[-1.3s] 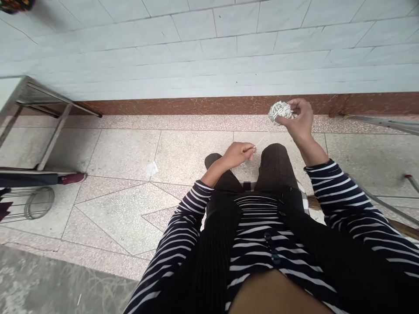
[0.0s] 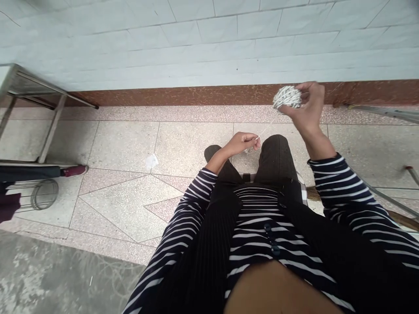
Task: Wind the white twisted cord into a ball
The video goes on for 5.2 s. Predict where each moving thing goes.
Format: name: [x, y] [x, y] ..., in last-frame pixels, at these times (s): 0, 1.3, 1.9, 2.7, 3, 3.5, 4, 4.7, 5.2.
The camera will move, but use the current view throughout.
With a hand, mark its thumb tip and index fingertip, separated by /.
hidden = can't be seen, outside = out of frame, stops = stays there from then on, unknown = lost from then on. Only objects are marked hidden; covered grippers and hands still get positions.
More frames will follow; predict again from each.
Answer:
ball of white twisted cord: [287, 99] [292, 131] [275, 112] [273, 143] [279, 139] [308, 126] [340, 117] [299, 98] [286, 100]
left hand: [260, 142]/[258, 147] [244, 131]/[246, 136] [256, 140]/[258, 145] [255, 133]/[258, 132] [252, 139]/[253, 133] [229, 127]/[232, 133] [212, 123]/[216, 125] [251, 127]/[252, 136] [253, 137]/[253, 146]
right hand: [277, 111]/[294, 91] [296, 136]/[284, 112] [269, 122]/[275, 104] [277, 148]/[270, 131] [284, 142]/[274, 126] [317, 128]/[314, 113] [357, 121]/[357, 87] [304, 101]/[305, 81] [297, 98]/[295, 94]

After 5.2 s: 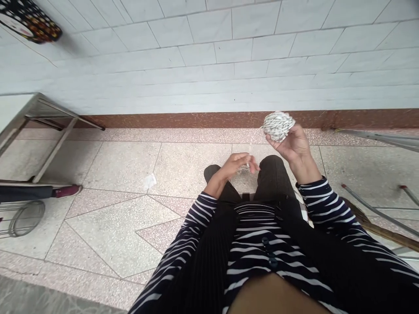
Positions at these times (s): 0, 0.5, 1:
ball of white twisted cord: [278, 126] [267, 131] [275, 125]
left hand: [251, 157]/[252, 165] [249, 156]/[247, 146] [255, 160]/[252, 167]
right hand: [287, 124]/[285, 120] [272, 132]/[268, 122] [272, 129]/[279, 118]

